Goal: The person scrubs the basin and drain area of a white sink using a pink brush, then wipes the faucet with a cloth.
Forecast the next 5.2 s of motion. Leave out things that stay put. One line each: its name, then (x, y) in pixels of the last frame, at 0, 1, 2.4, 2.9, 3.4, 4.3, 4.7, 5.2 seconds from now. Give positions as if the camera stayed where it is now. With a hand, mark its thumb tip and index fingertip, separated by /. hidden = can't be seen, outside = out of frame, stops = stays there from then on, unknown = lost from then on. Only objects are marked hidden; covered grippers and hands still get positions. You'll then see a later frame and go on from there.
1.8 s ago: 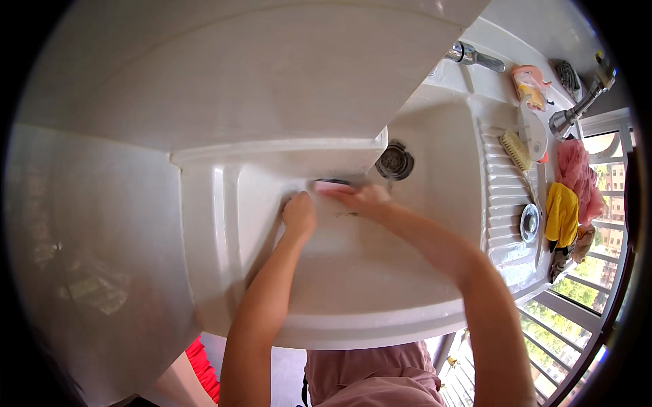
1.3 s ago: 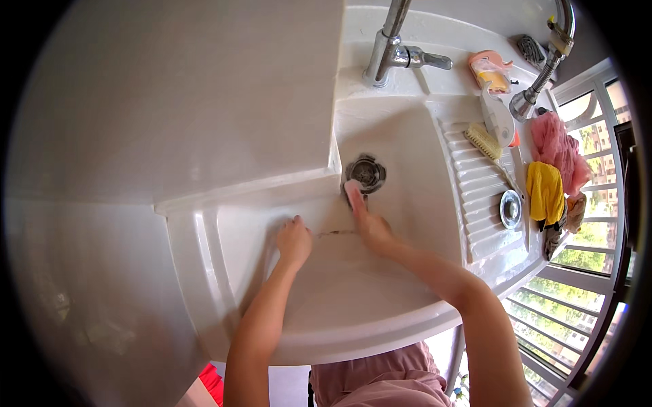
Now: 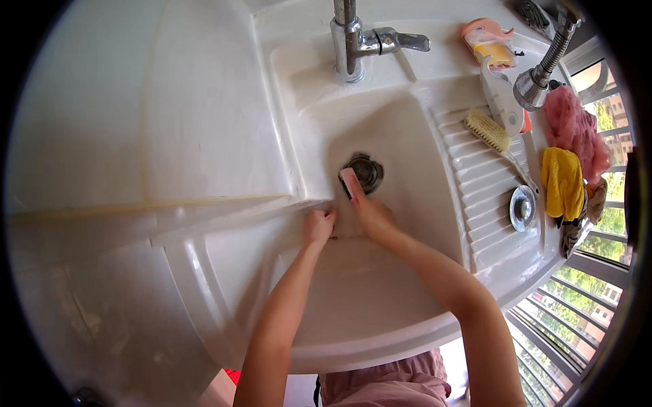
pink scrub brush: (354, 188) (358, 188) (385, 172) (400, 227) (398, 194) (385, 210) (385, 162) (390, 156)
left hand: (333, 205)/(327, 221) (340, 202)/(345, 220) (340, 213)/(342, 231) (349, 226)/(346, 226) (350, 233)/(359, 215) (386, 179)/(384, 180) (387, 149)/(380, 151) (393, 151)/(385, 149)
right hand: (354, 199)/(354, 174) (355, 200)/(354, 174) (381, 190)/(378, 155) (410, 247)/(398, 221) (406, 212)/(396, 178) (396, 228)/(398, 207) (444, 179)/(441, 143) (441, 185)/(436, 154)

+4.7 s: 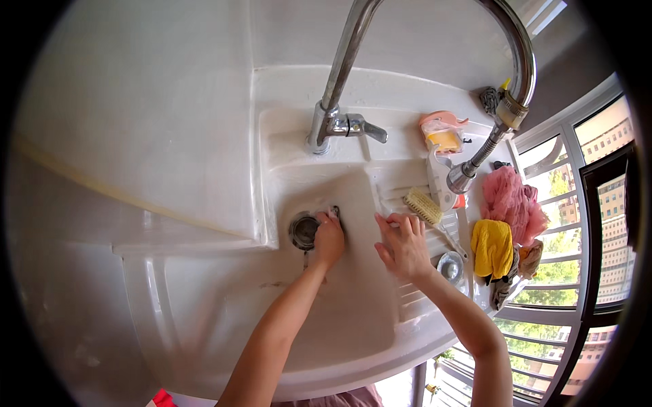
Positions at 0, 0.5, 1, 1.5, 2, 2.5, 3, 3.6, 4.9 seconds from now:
pink scrub brush: (329, 223) (334, 217) (331, 215) (345, 207) (362, 205) (344, 202) (352, 209) (343, 209) (343, 217)
left hand: (333, 211)/(325, 212) (338, 214)/(330, 211) (337, 210)/(331, 207) (351, 201)/(343, 203) (360, 197)/(351, 202) (355, 202)/(346, 202) (351, 205)/(344, 209) (346, 206)/(338, 215) (345, 213)/(338, 217)
right hand: (380, 242)/(381, 212) (377, 247)/(375, 221) (377, 249)/(374, 225) stops

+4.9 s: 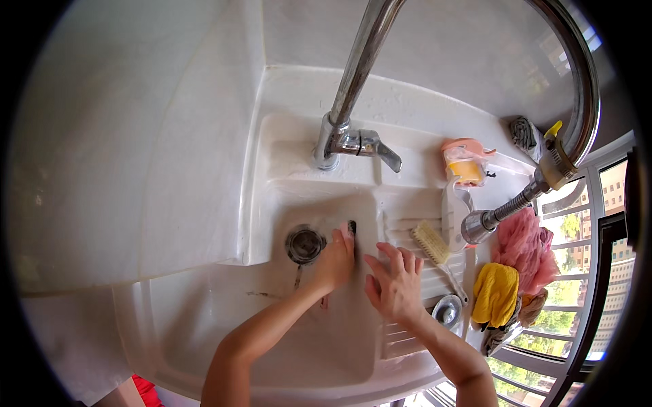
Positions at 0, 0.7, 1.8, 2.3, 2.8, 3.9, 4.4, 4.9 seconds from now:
pink scrub brush: (345, 236) (342, 236) (346, 237) (336, 238) (333, 240) (341, 227) (337, 237) (333, 306)
left hand: (347, 233)/(340, 235) (345, 231)/(335, 235) (343, 232)/(336, 241) (340, 233)/(332, 238) (340, 236)/(333, 238) (349, 228)/(341, 230) (352, 241)/(341, 242) (340, 300)/(334, 298)
right hand: (374, 277)/(371, 256) (373, 277)/(370, 257) (375, 276)/(371, 257) (376, 274)/(372, 256) (375, 275)/(371, 256) (376, 272)/(373, 252) (390, 261)/(389, 231) (378, 260)/(379, 239)

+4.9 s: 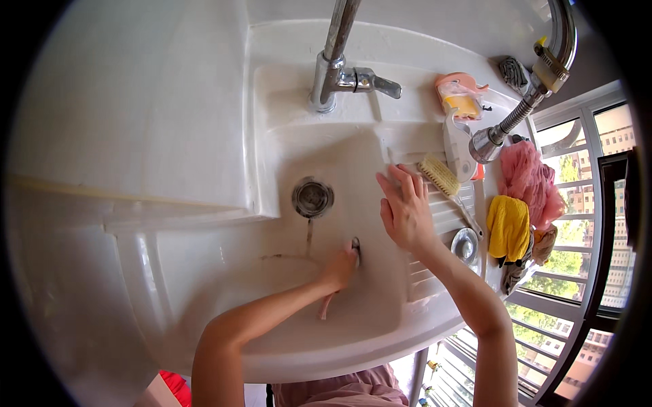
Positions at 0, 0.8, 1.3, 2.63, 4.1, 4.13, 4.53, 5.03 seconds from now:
pink scrub brush: (347, 259) (364, 304) (360, 300) (384, 317) (340, 291) (331, 288) (342, 293) (347, 295)
left hand: (353, 251)/(347, 251) (360, 293)/(355, 290) (371, 307)/(365, 302) (383, 323)/(377, 314) (332, 291)/(338, 278) (330, 290)/(336, 278) (337, 297)/(343, 278) (342, 299)/(348, 281)
right hand: (388, 200)/(386, 178) (383, 201)/(382, 186) (381, 204)/(378, 188) (390, 278)/(387, 272) stops

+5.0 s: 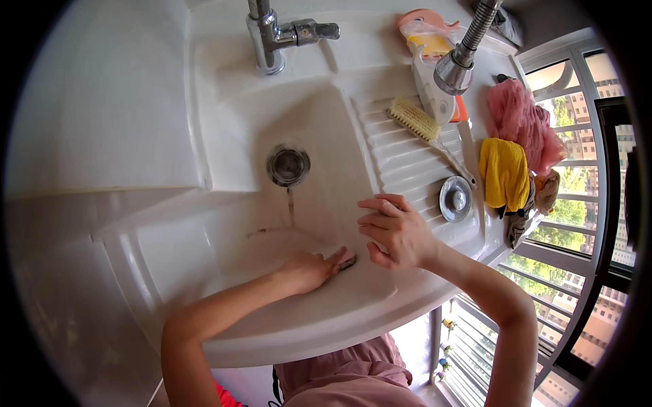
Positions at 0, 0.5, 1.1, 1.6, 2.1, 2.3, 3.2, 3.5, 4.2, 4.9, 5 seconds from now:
pink scrub brush: (340, 261) (340, 262) (310, 189) (345, 233) (348, 203) (341, 198) (349, 249) (345, 246) (328, 227) (316, 187) (301, 210)
left hand: (335, 267)/(339, 246) (335, 266)/(333, 248) (284, 240)/(285, 211) (266, 240)/(282, 219) (271, 236)/(284, 218) (273, 235)/(284, 217) (272, 239)/(283, 216) (270, 241)/(285, 216) (275, 236)/(291, 207) (272, 230)/(282, 204) (269, 238)/(278, 213)
right hand: (376, 244)/(374, 231) (374, 235)/(372, 225) (331, 193)/(312, 174) (359, 218)/(356, 218) (369, 220)/(358, 213) (364, 218)/(353, 211) (363, 258)/(354, 244) (357, 257)/(344, 238) (349, 226)/(339, 203) (324, 215)/(311, 196) (313, 213)/(302, 190)

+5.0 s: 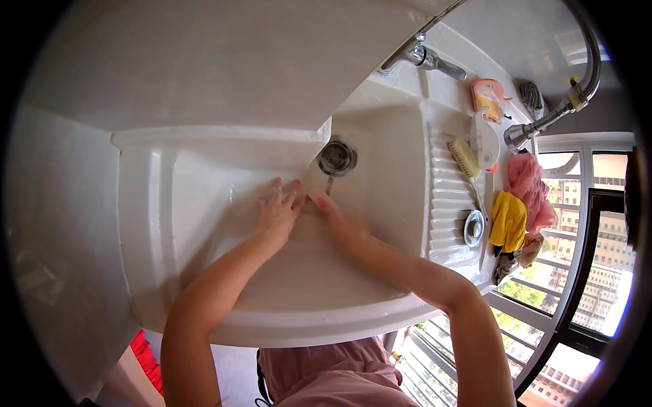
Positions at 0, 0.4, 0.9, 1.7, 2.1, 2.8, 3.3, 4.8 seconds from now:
pink scrub brush: (323, 202) (333, 188) (326, 199) (317, 233) (332, 215) (359, 218) (352, 225) (344, 168)
left hand: (288, 219)/(306, 197) (289, 220)/(304, 191) (280, 217)/(296, 185) (276, 202)/(296, 188) (278, 198)/(299, 187) (281, 198)/(301, 188) (275, 211)/(301, 205) (276, 227)/(309, 202)
right hand: (333, 209)/(332, 184) (321, 210)/(341, 193) (346, 197)/(343, 190) (335, 217)/(332, 206) (353, 212)/(349, 199) (363, 207)/(367, 193) (355, 207)/(358, 192) (355, 175)/(365, 158)

